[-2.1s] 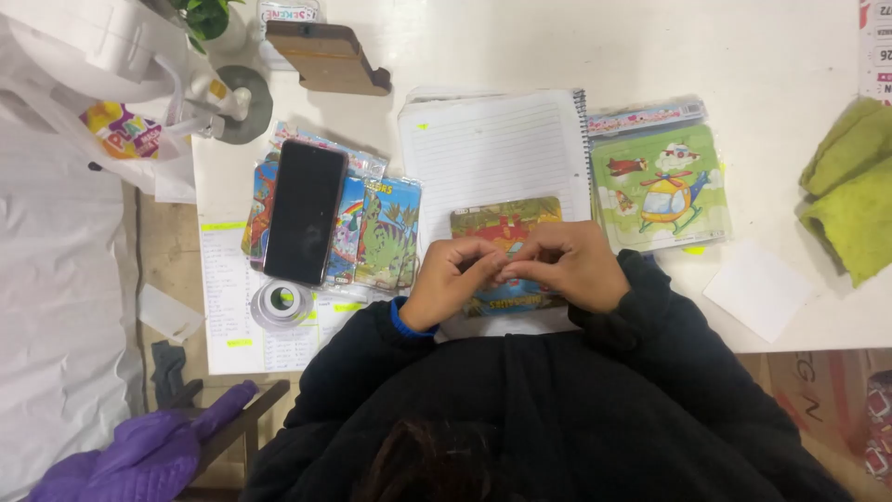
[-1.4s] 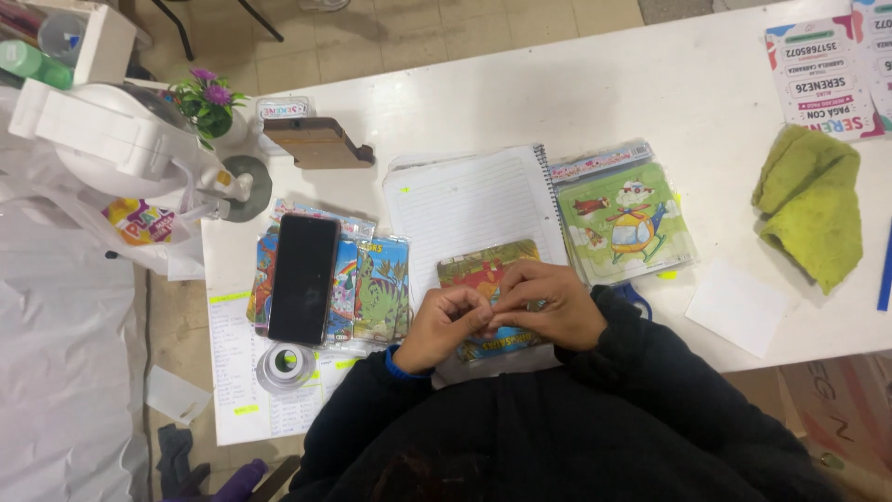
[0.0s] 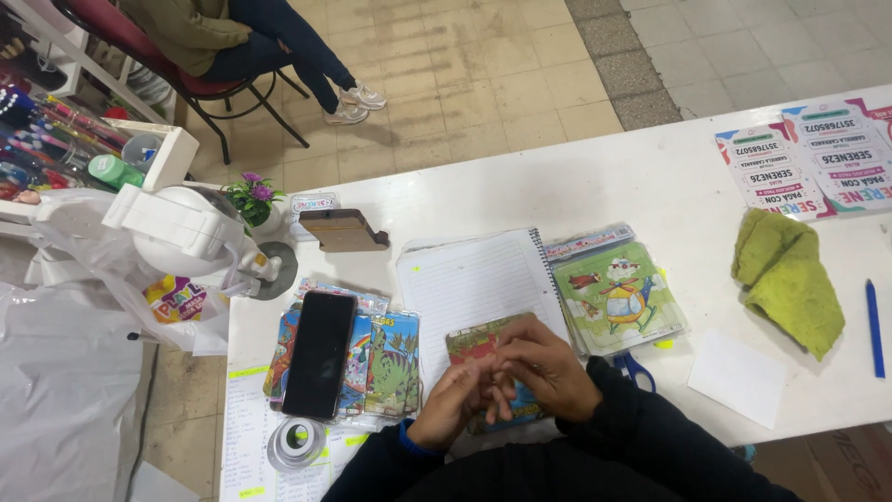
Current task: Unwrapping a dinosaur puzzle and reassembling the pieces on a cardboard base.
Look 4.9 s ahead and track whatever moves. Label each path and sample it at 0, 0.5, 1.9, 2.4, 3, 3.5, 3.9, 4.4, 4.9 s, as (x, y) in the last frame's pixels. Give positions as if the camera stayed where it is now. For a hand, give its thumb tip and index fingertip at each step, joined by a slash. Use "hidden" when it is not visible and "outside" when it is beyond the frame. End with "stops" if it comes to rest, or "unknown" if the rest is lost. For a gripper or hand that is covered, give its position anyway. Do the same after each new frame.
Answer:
red dinosaur puzzle in clear plastic wrapper: (500, 374) (500, 374) (516, 386) (512, 387) (507, 398) (485, 363) (525, 380) (498, 345) (522, 331)
left hand: (469, 362)/(511, 367) (483, 371)/(496, 383) (490, 377)/(478, 331) (480, 365)/(466, 343) (462, 348)/(464, 362) (426, 344)/(433, 341) (456, 353)/(466, 342) (437, 347)/(452, 339) (466, 359)/(466, 359)
right hand: (505, 363)/(499, 361) (496, 387)/(471, 353) (588, 305)/(601, 304) (549, 343)/(553, 324) (515, 354)/(517, 322) (524, 354)/(525, 305) (557, 329)/(558, 328) (559, 328)/(557, 285) (574, 324)/(581, 315)

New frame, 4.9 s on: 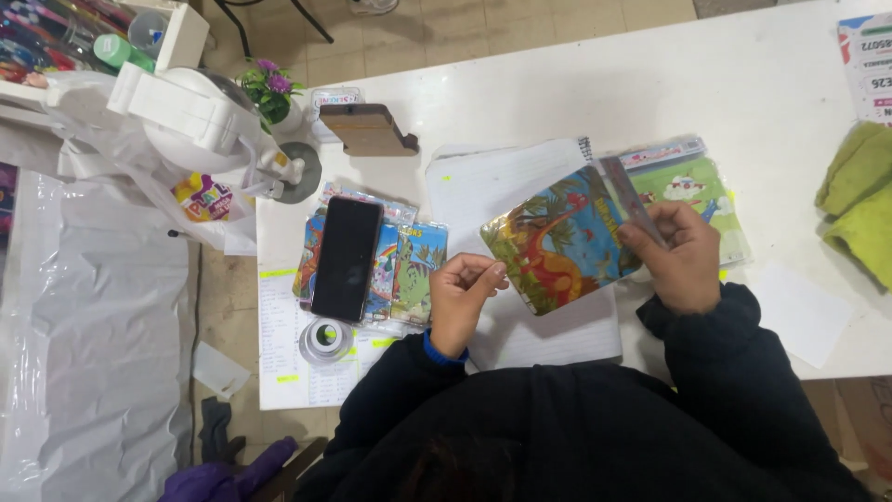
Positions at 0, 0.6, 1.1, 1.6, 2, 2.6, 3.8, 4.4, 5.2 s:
red dinosaur puzzle in clear plastic wrapper: (562, 241) (551, 239) (558, 237) (546, 243) (547, 246) (546, 252) (541, 260) (538, 261) (548, 258)
left hand: (498, 267)/(498, 268) (499, 269)/(497, 280) (502, 276)/(505, 271) (495, 273)/(492, 272) (484, 271)/(487, 256) (482, 275)/(484, 263) (478, 276)/(479, 253) (471, 276)/(480, 252) (481, 281)/(469, 242)
right hand: (622, 236)/(632, 227) (588, 251)/(599, 230) (597, 248)/(602, 228) (583, 257)/(590, 236) (586, 258)/(588, 237) (600, 244)/(591, 243) (592, 248)/(584, 241) (589, 249)/(582, 248) (600, 243)/(592, 235)

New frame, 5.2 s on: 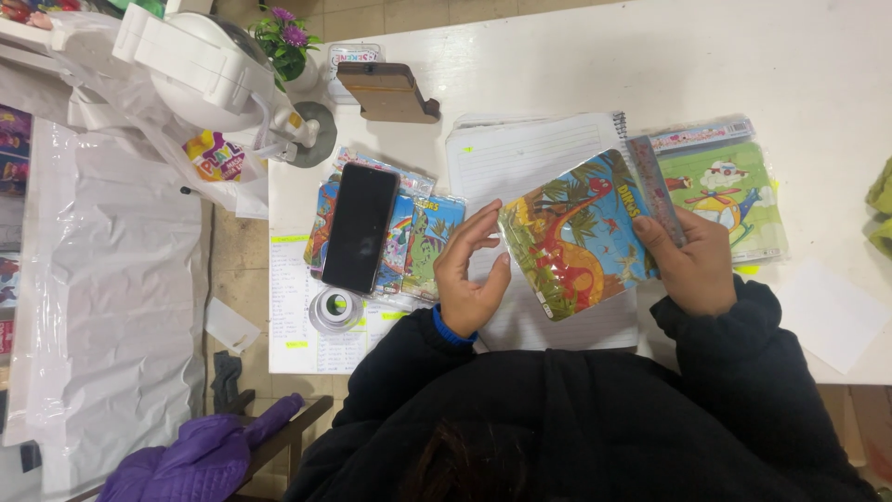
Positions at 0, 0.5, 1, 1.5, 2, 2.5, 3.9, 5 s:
red dinosaur puzzle in clear plastic wrapper: (580, 234) (581, 236) (570, 235) (568, 240) (573, 249) (590, 221) (583, 234) (552, 205)
left hand: (504, 255)/(495, 212) (505, 249)/(496, 215) (508, 258)/(486, 204) (502, 245)/(495, 211) (487, 237)/(495, 224) (517, 250)/(521, 254) (535, 273)/(545, 291) (531, 266)/(543, 274)
right hand: (639, 221)/(630, 211) (638, 225)/(629, 215) (629, 226)/(625, 218) (623, 233)/(617, 223) (631, 233)/(624, 228) (668, 207)/(661, 200) (664, 199)/(655, 191) (629, 221)/(616, 242)

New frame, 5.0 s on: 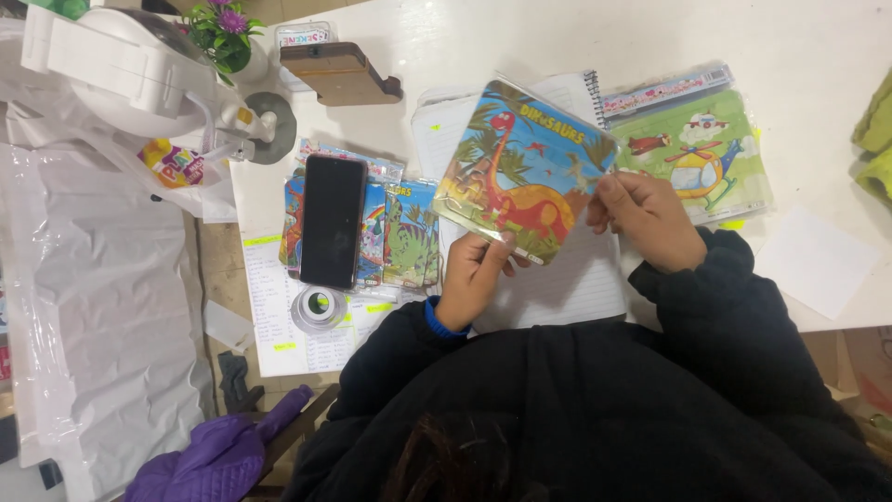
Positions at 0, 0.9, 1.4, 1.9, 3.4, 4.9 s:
red dinosaur puzzle in clear plastic wrapper: (525, 173) (536, 147) (536, 141) (537, 165) (575, 206) (575, 206)
left hand: (509, 240)/(523, 246) (524, 250)/(537, 252) (523, 250)/(528, 230) (487, 226)/(484, 233) (539, 259)/(546, 283) (500, 255)/(527, 259)
right hand: (607, 181)/(595, 205) (607, 177)/(579, 190) (600, 187)/(562, 200) (609, 186)/(584, 210) (672, 129)/(651, 116) (654, 169)/(649, 156)

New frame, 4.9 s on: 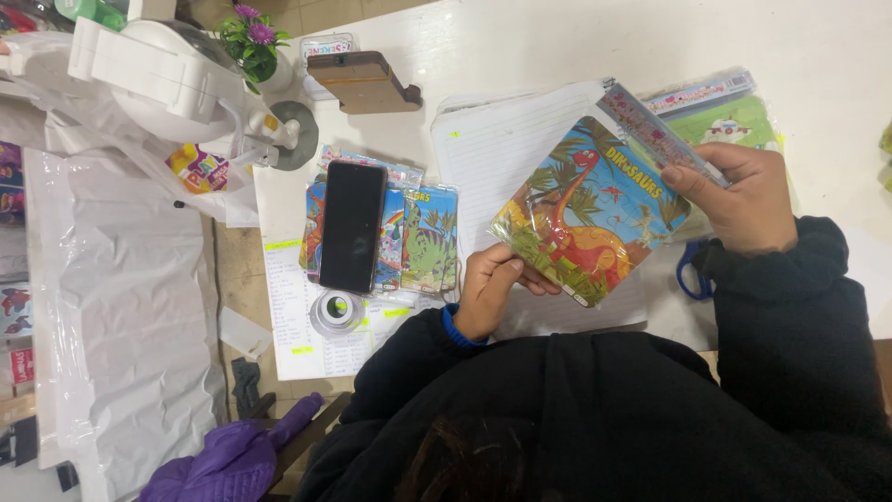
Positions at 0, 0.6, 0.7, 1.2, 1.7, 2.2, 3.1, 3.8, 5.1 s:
red dinosaur puzzle in clear plastic wrapper: (591, 211) (589, 210) (589, 212) (588, 211) (584, 212) (576, 211) (591, 212) (574, 212) (591, 237)
left hand: (516, 258)/(542, 262) (515, 259)/(542, 260) (515, 259)/(540, 263) (520, 266)/(539, 257) (522, 269)/(540, 257) (522, 255)/(533, 245) (526, 266)/(540, 255) (508, 259)/(519, 241) (527, 251)/(543, 279)
right hand: (670, 174)/(665, 161) (668, 174)/(662, 162) (666, 175)/(663, 162) (664, 177)/(661, 164) (665, 179)/(660, 166) (646, 196)/(652, 193) (642, 169)/(640, 158) (636, 175)/(639, 167) (634, 146)/(641, 163)

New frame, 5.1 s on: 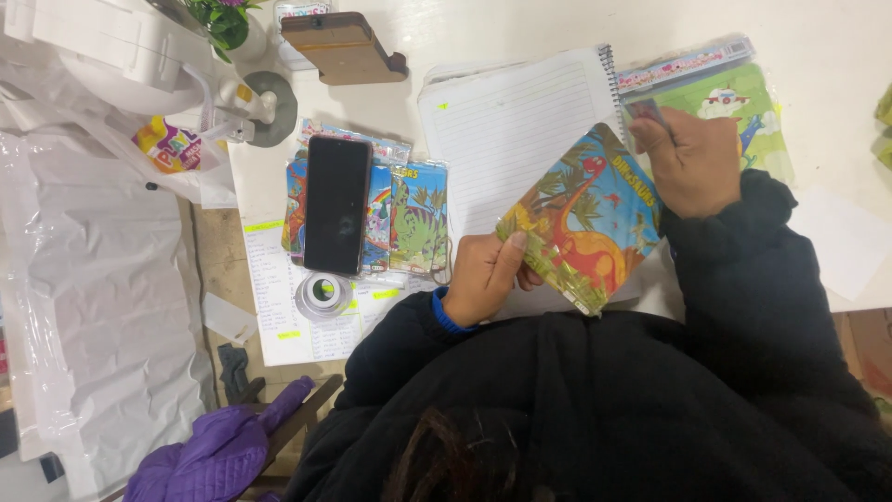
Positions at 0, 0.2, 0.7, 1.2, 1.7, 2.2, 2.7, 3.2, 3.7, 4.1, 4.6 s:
red dinosaur puzzle in clear plastic wrapper: (585, 219) (580, 207) (575, 186) (573, 187) (534, 154) (529, 156) (497, 151) (459, 161) (489, 156) (519, 146) (503, 147)
left hand: (519, 235)/(536, 263) (516, 226)/(532, 237) (542, 253)/(536, 289) (547, 258)/(534, 289) (526, 237)/(530, 262) (534, 238)/(535, 273) (511, 220)/(532, 245) (513, 225)/(529, 239) (521, 225)/(545, 234) (518, 229)/(531, 261) (518, 226)/(535, 244)
right hand: (633, 121)/(640, 139) (640, 113)/(638, 137) (651, 109)/(635, 111) (635, 103)/(633, 126) (654, 122)/(644, 139) (628, 108)/(638, 124) (543, 246)/(553, 198) (543, 220)/(546, 209) (561, 194)/(573, 192) (576, 191)/(590, 182) (554, 237)/(553, 179)

